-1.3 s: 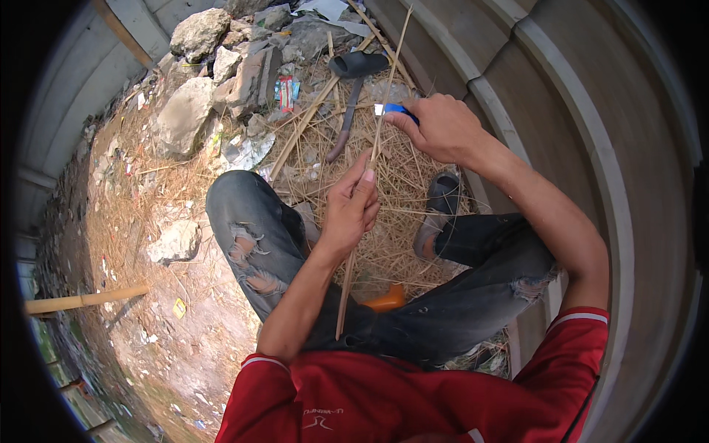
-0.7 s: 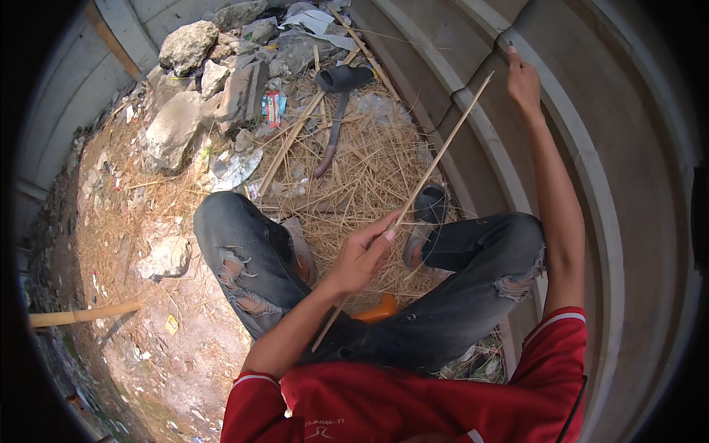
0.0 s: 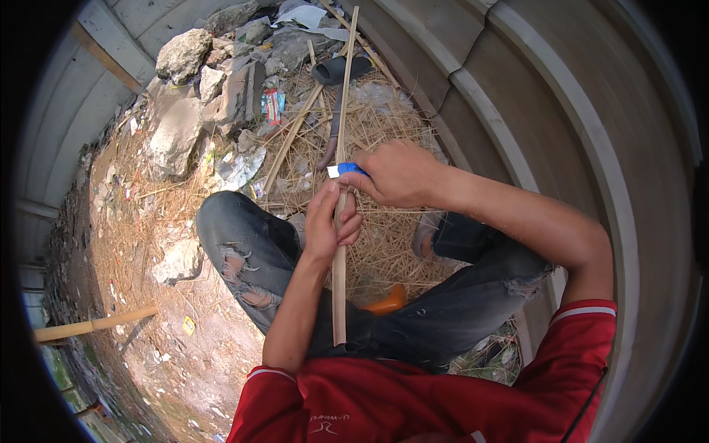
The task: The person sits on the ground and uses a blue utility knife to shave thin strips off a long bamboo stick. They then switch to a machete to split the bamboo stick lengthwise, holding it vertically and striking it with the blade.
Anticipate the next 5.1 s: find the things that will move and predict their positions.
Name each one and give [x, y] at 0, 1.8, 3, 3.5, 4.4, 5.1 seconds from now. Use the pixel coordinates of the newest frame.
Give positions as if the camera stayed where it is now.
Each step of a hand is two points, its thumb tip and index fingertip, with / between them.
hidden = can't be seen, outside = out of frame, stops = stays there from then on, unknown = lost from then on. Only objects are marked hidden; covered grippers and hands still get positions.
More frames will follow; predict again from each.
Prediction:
blue utility knife: [351, 169] [396, 87] [440, 61] [351, 135] [414, 64] [433, 37]
short thin bamboo strip: [340, 190] [355, 176] [331, 191] [331, 172] [305, 141] [359, 187]
left hand: [331, 183]/[351, 171] [341, 176]/[360, 159] [320, 196]/[335, 177] [316, 167]/[333, 148] [293, 133]/[314, 130] [357, 199]/[366, 181]
right hand: [348, 176]/[368, 167] [370, 101]/[377, 109] [448, 86]/[453, 88] [374, 139]/[378, 130] [423, 86]/[428, 85] [442, 55]/[447, 52]

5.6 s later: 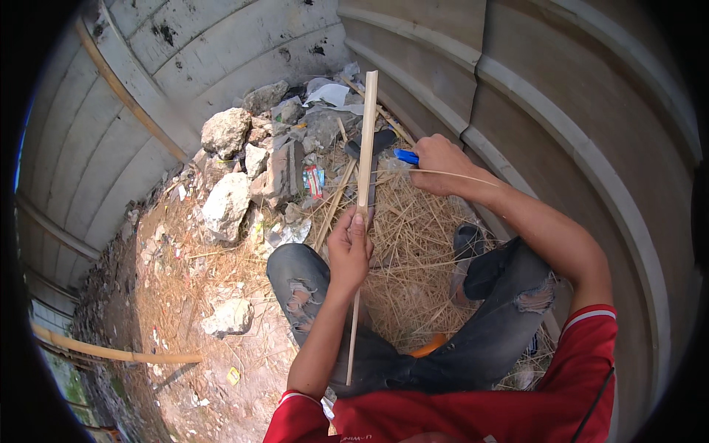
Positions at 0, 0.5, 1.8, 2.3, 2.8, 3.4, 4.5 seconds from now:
blue utility knife: [409, 157] [409, 137] [377, 193] [477, 116] [387, 197] [433, 127] [386, 189]
short thin bamboo strip: [362, 216] [384, 221] [363, 217] [382, 263] [372, 213] [369, 217] [371, 202]
left hand: [360, 217]/[365, 204] [382, 226]/[385, 210] [358, 212]/[369, 198] [379, 274]/[386, 252] [364, 212]/[376, 196] [373, 219]/[366, 199] [371, 203]/[372, 188]
right hand: [421, 174]/[431, 170] [425, 148]/[430, 142] [395, 197]/[399, 189] [481, 131]/[485, 132] [404, 208]/[408, 195] [443, 147]/[447, 145] [403, 201]/[408, 193]

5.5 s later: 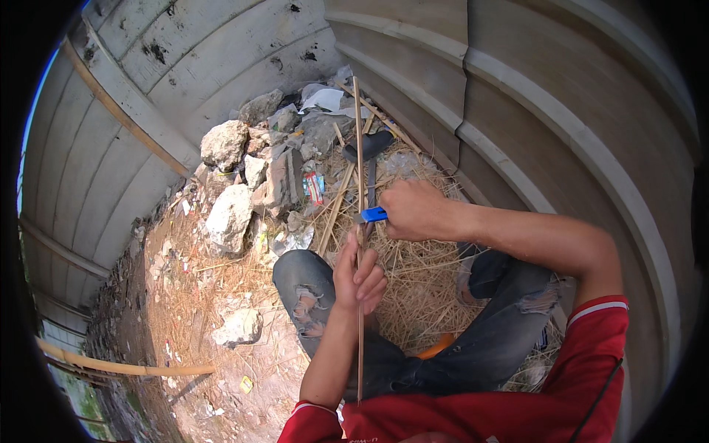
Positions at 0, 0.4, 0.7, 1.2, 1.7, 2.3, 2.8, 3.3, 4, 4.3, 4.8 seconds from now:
blue utility knife: [376, 214] [449, 102] [432, 115] [387, 186] [418, 104] [448, 105] [417, 128] [385, 197] [470, 87] [462, 110] [380, 208]
short thin bamboo strip: [361, 233] [405, 290] [361, 240] [363, 221] [388, 245] [369, 252] [386, 244] [372, 219] [426, 301] [377, 257] [370, 225]
left hand: [346, 238]/[366, 217] [405, 295]/[405, 269] [368, 247]/[356, 222] [370, 228]/[359, 206] [396, 250]/[388, 222] [370, 260]/[367, 235] [379, 245]/[393, 229] [367, 217]/[374, 198] [418, 308]/[423, 276] [384, 266]/[384, 246] [382, 220]/[374, 203]
right hand: [397, 214]/[402, 206] [455, 118]/[462, 120] [438, 134]/[445, 137] [405, 192]/[412, 190] [430, 119]/[434, 115] [419, 112]/[432, 123] [386, 139]/[399, 153] [405, 204]/[410, 196] [473, 105]/[478, 103] [465, 126]/[471, 125] [397, 212]/[405, 206]

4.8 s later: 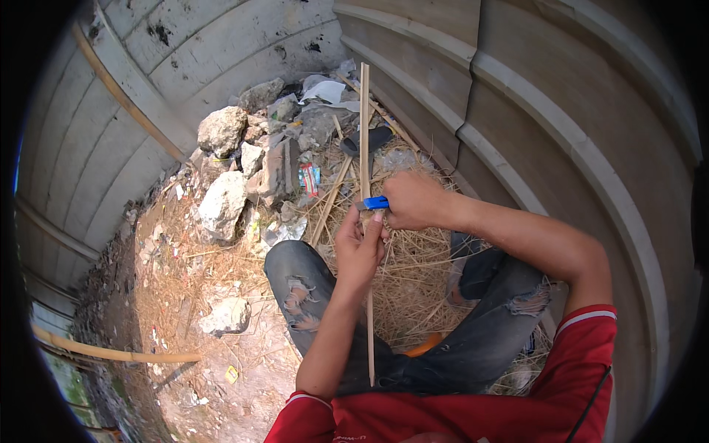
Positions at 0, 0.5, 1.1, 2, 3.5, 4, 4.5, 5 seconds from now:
blue utility knife: [377, 203] [397, 146] [404, 129] [405, 135] [379, 196] [365, 164] [456, 109] [373, 207]
short thin bamboo strip: [367, 219] [378, 238] [378, 257] [357, 219] [361, 218] [353, 217] [350, 268] [359, 222]
left hand: [379, 214]/[371, 197] [388, 238]/[375, 209] [386, 272]/[374, 242] [349, 216]/[359, 203] [346, 215]/[368, 199] [347, 212]/[359, 198] [337, 272]/[357, 255] [357, 230]/[361, 212]
right hand: [394, 207]/[403, 202] [414, 150]/[417, 146] [422, 133]/[424, 129] [422, 143]/[422, 140] [401, 204]/[405, 196] [386, 164]/[390, 159] [466, 123]/[469, 121] [394, 214]/[401, 208]

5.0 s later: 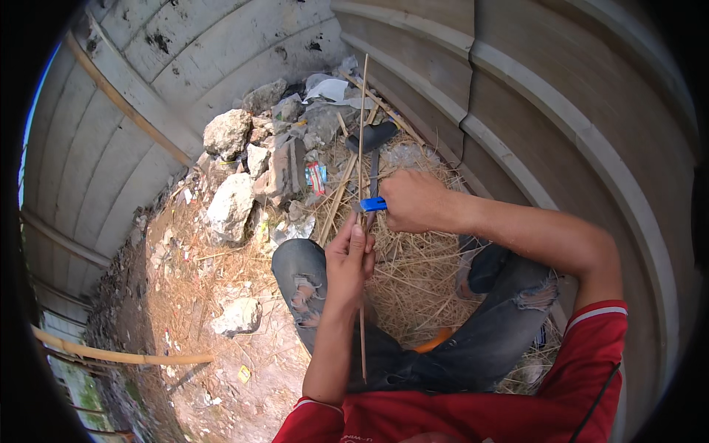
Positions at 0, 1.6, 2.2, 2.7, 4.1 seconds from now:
blue utility knife: [374, 204] [381, 147] [375, 173] [429, 150] [379, 127]
short thin bamboo strip: [360, 219] [368, 239] [362, 227] [360, 255] [368, 242]
left hand: [358, 227]/[362, 210] [355, 242]/[375, 228] [360, 226]/[361, 206] [349, 259]/[374, 241] [356, 242]/[381, 252]
right hand: [396, 210]/[402, 203] [361, 171]/[390, 177] [393, 175]/[398, 167] [447, 165]/[450, 160] [395, 143]/[400, 136]

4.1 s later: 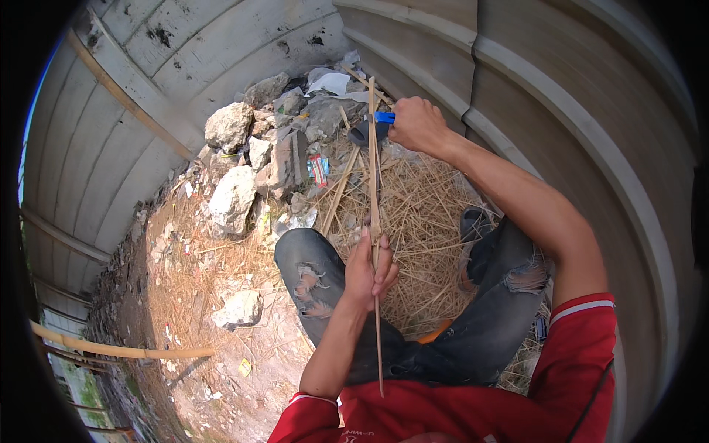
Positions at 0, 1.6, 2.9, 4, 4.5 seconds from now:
blue utility knife: [385, 117] [457, 119] [454, 220] stops
short thin bamboo strip: [376, 229] [137, 180] hidden hidden hidden
machete: [378, 177] [378, 177] [376, 182] [438, 181] [406, 195]
long bamboo slat: [348, 169] [348, 169] [341, 175] hidden [295, 119]
left hand: [363, 229]/[388, 239] [122, 194]/[126, 163] [314, 229]/[311, 232] unknown
right hand: [402, 133]/[407, 126] [460, 134]/[468, 129] [373, 209]/[386, 201] [441, 210]/[443, 207] [411, 234]/[416, 229]

